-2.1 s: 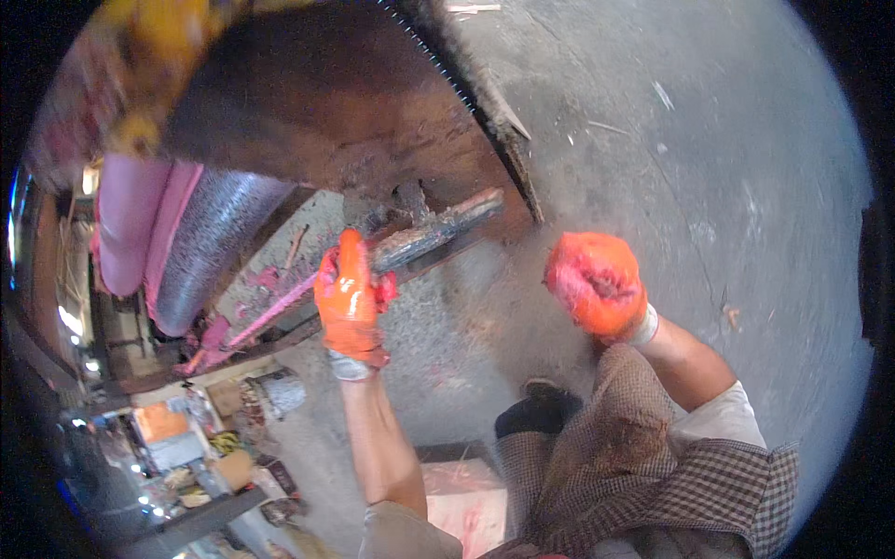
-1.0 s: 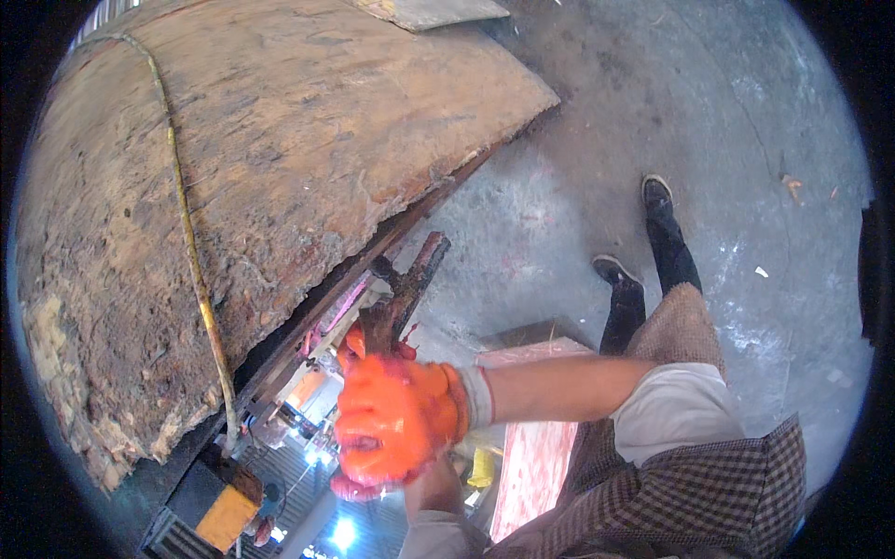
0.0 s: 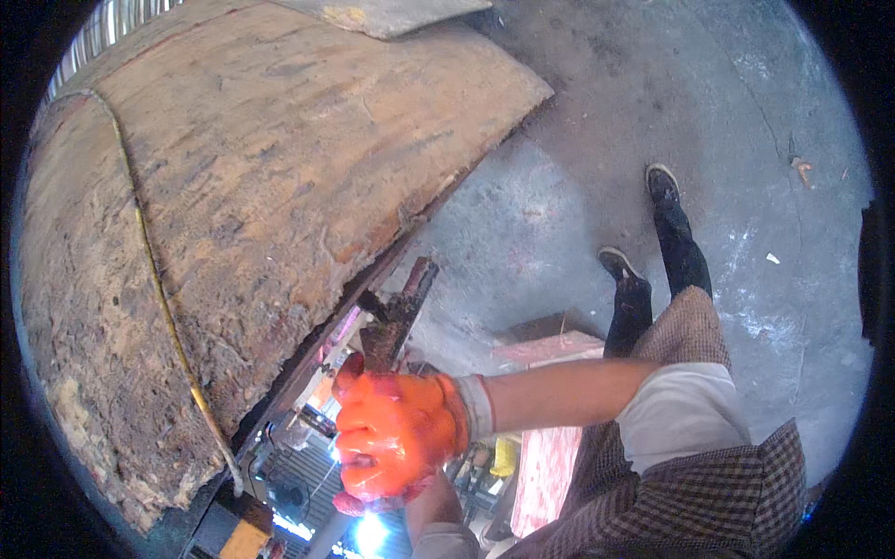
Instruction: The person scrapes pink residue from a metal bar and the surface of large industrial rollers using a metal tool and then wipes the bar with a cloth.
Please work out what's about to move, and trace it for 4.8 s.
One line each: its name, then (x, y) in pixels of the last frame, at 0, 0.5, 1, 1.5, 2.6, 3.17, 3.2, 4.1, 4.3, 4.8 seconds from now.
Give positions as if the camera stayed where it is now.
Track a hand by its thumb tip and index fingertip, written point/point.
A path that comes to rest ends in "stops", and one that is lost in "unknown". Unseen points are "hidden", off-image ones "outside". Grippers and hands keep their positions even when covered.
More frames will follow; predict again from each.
rusty metal pipe lever: (399, 310) (413, 282) (403, 301) (421, 268) (386, 338) (388, 335) (388, 338) (385, 304) (399, 280) (369, 379)
left hand: (379, 371)/(362, 359) (374, 362)/(354, 350) (374, 368)/(350, 355) (360, 355)/(339, 338) (369, 354)/(363, 348) (341, 368)/(360, 342) (337, 370)/(361, 341) (406, 224)/(410, 211) (405, 240)/(412, 223) (356, 360)/(357, 320)
right hand: (383, 474)/(376, 445) (353, 421)/(363, 399) (363, 447)/(370, 425) (373, 376)/(383, 365) (384, 310)/(403, 301) (533, 233)/(543, 251) (541, 236)/(550, 255) (650, 305)/(652, 319) (605, 330)/(611, 340) outside/(377, 529)

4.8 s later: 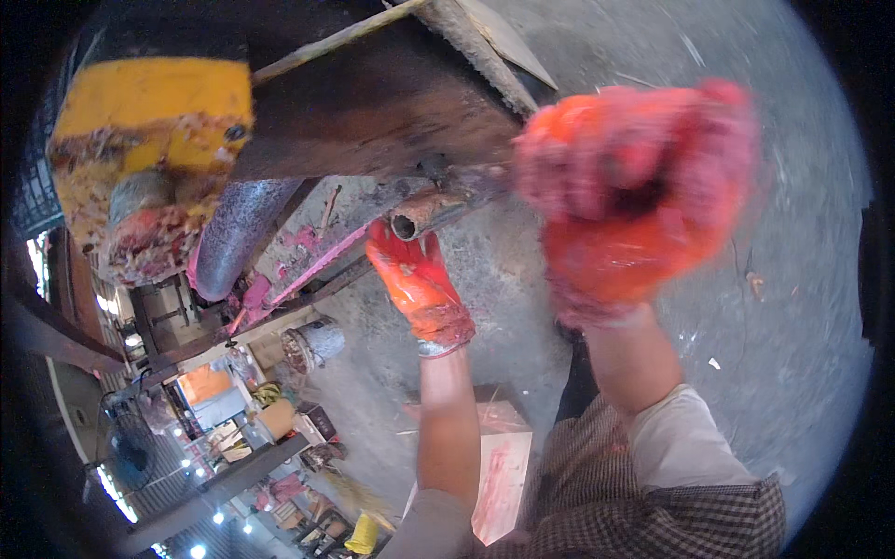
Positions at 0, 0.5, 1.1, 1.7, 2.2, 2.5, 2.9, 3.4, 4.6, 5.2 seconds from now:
rusty metal pipe lever: (436, 207) (401, 216) (413, 212) (416, 211) (427, 204) (422, 214) (458, 190) (487, 177) (461, 206) (447, 209)
flat metal scraper: hidden hidden hidden hidden hidden (631, 254) hidden hidden hidden (505, 266)
left hand: (365, 249)/(379, 220) (368, 216)/(381, 176) (359, 227)/(379, 186) (357, 231)/(379, 187) (389, 201)/(395, 167) (536, 174)/(527, 170) (340, 242)/(334, 233) (362, 207)/(384, 211) (365, 213)/(385, 215) (414, 271)/(453, 256)
right hand: (674, 112)/(607, 146) (454, 136)/(440, 118) (491, 124)/(476, 147) (522, 124)/(491, 137) (488, 144)/(478, 148) (717, 204)/(690, 231) (678, 230)/(658, 189) (382, 320)/(369, 288) (347, 284)/(354, 255) (629, 209)/(586, 240)

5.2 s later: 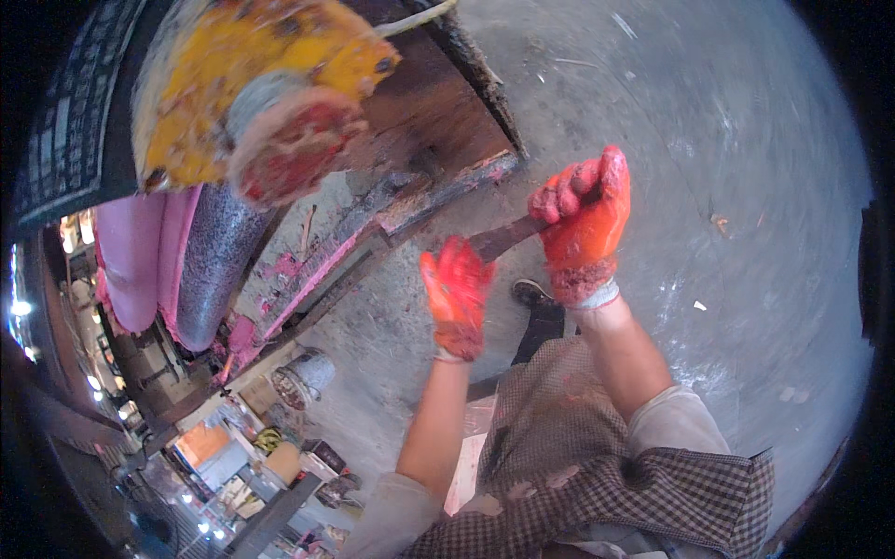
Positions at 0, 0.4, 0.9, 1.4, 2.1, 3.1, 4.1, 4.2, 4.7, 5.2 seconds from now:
rusty metal pipe lever: (445, 191) (445, 191) (445, 191) (445, 191) (445, 191) (445, 191) (445, 191) (445, 191) (447, 197) (461, 182)
flat metal scraper: (515, 232) (485, 264) (525, 211) (534, 205) (520, 302) (498, 232) (451, 283) (429, 289) (477, 196) (336, 324)
left hand: (420, 261)/(454, 241) (428, 262)/(446, 238) (540, 204)/(552, 176) (495, 207)/(508, 180) (528, 293)/(527, 285) (510, 236)/(492, 191) (462, 263)/(423, 254) (440, 277)/(410, 271) (504, 173)/(439, 151) (319, 302)/(324, 299)
right hand: (618, 156)/(589, 187) (540, 247)/(517, 235) (571, 247)/(577, 253) (601, 129)/(586, 134) (505, 159)/(506, 133) (470, 255)/(460, 243) (506, 222)/(447, 168) (514, 132)/(505, 78) (482, 121)/(481, 124) (464, 122)/(469, 120)

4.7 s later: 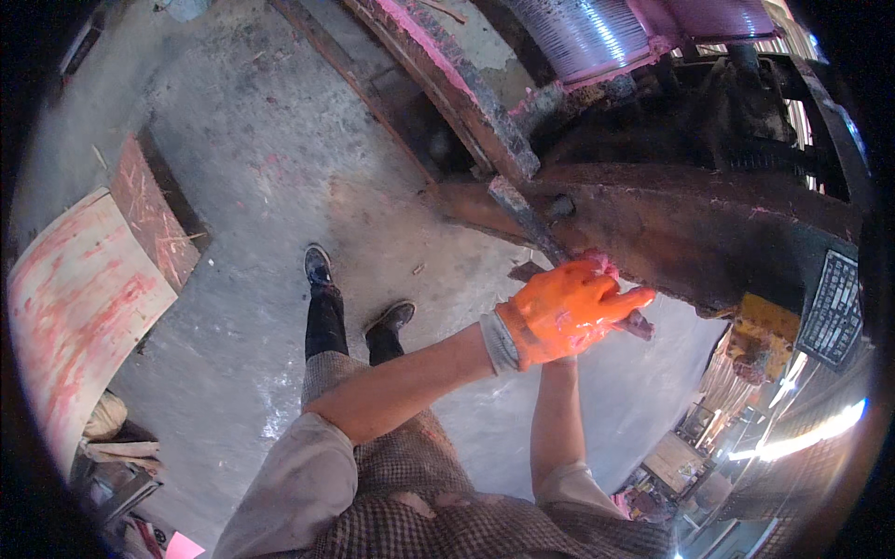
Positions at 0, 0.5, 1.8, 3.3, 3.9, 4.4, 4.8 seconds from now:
rusty metal pipe lever: (531, 226) (555, 249) (521, 201) (514, 192) (526, 208) (528, 212) (540, 230)
flat metal scraper: (585, 296) (502, 133) hidden (594, 262) (602, 260) (609, 259) (615, 258)
left hand: (606, 323)/(642, 295) (581, 157)/(561, 146) (597, 281)/(602, 263) (586, 275)/(608, 234) (597, 284)/(642, 246) (627, 282)/(631, 263) (643, 336)/(640, 322)
right hand: (597, 272)/(585, 262) (598, 258)/(590, 254) (613, 274)/(621, 267) (598, 272)/(603, 264) (590, 295)/(615, 266) (599, 297)/(602, 275) (600, 294)/(611, 274)

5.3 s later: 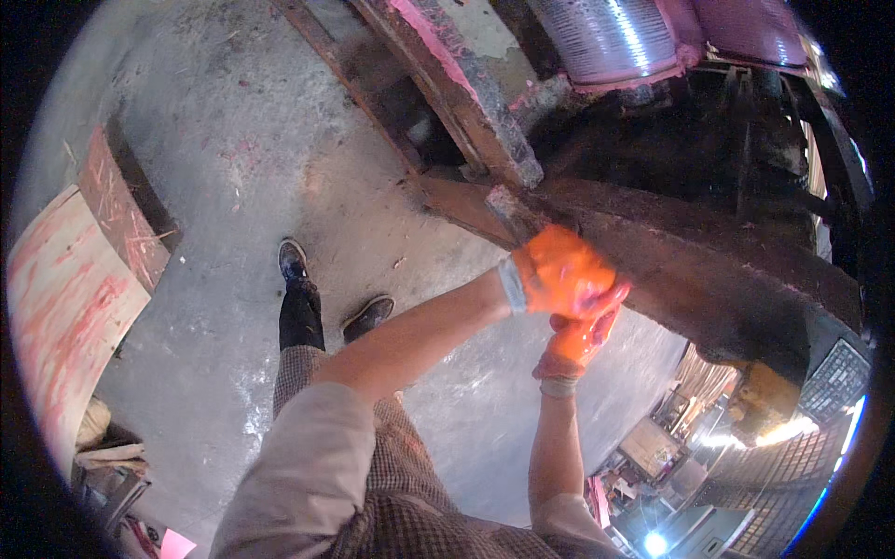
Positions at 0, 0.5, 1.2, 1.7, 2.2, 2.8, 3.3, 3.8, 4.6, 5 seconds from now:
rusty metal pipe lever: (517, 218) (518, 226) (517, 221) (546, 244) (516, 222) (543, 254) (512, 217) (534, 246) (554, 270) (554, 270)
left hand: (615, 288)/(592, 281) (617, 324)/(595, 321) (624, 314)/(610, 307) (605, 343)/(613, 323) (603, 307)/(608, 298) (613, 369)/(612, 356) (577, 313)/(583, 300) (417, 131)/(423, 114) (486, 417)/(497, 375) (489, 443)/(515, 400)
right hand: (594, 297)/(603, 278) (588, 302)/(590, 286) (591, 296)/(595, 283) (594, 299)/(608, 288) (590, 288)/(598, 277) (605, 285)/(594, 282) (607, 294)/(597, 288) (583, 292)/(583, 286) (526, 403)/(527, 372) (524, 408)/(503, 380)

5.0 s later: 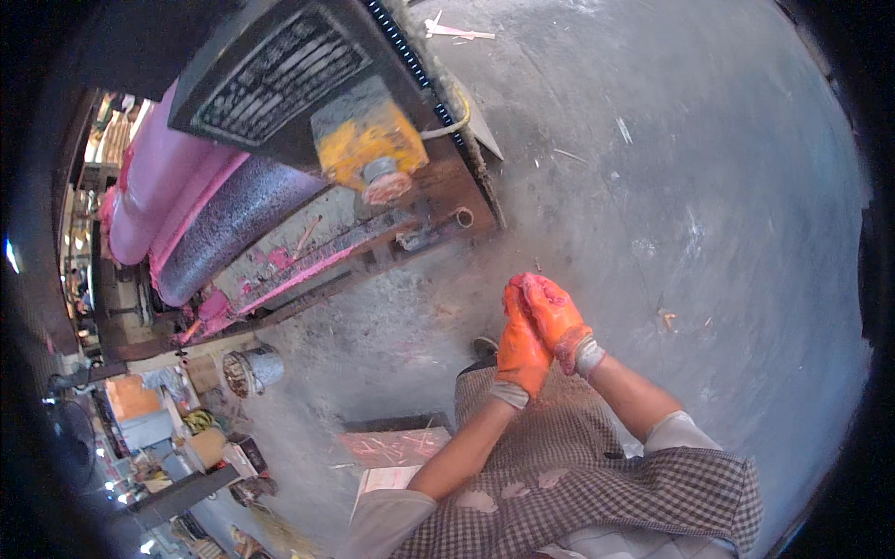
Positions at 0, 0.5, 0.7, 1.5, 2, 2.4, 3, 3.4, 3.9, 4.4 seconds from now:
rusty metal pipe lever: (434, 231) (422, 238) (417, 242) (431, 242) (423, 241) (416, 241) stops
flat metal scraper: hidden (542, 333) (462, 356) hidden hidden (417, 285) (409, 250) (403, 250) (399, 255) (429, 273)
left hand: (558, 319)/(525, 283) (478, 248)/(491, 224) (476, 226)/(484, 216) (468, 225)/(461, 212) (446, 225)/(457, 212) (460, 229)/(468, 226) (464, 234)/(472, 227) (452, 220)/(467, 220) (450, 223)/(465, 220) (460, 228)/(468, 223)
right hand: (527, 282)/(515, 282) (613, 284)/(582, 299) (543, 327)/(508, 334) (359, 322)/(368, 326) (416, 268)/(427, 252) (435, 352)/(424, 335) (422, 257)/(432, 243) (429, 245)/(422, 249) (416, 297)/(413, 294) (425, 308)/(423, 308)

